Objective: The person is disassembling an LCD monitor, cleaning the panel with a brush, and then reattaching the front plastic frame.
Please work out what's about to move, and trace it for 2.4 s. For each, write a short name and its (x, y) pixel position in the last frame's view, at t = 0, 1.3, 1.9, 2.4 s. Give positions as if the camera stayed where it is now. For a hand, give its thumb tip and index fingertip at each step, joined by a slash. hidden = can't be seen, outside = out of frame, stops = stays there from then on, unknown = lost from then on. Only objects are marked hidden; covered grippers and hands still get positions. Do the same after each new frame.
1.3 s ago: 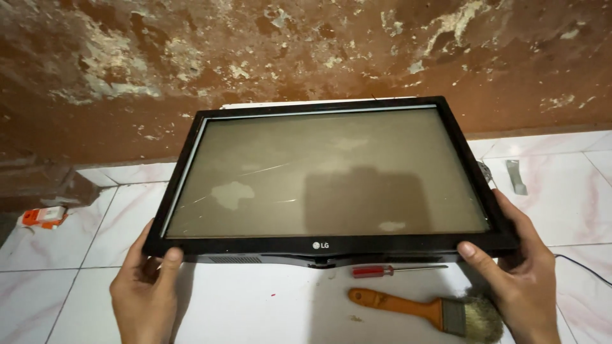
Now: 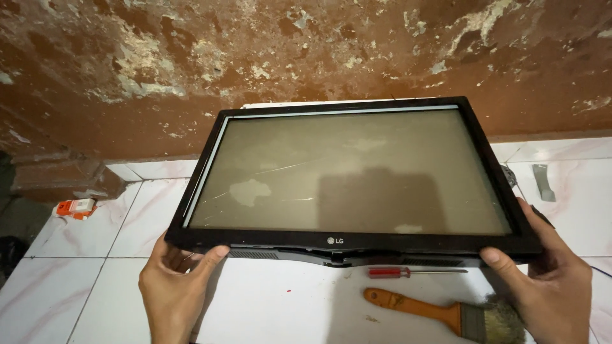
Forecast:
left hand: (229, 254)/(191, 233) (193, 252)/(175, 227) stops
right hand: (485, 259)/(520, 205) (498, 259)/(525, 207) (496, 260)/(528, 203) (502, 258)/(527, 206)

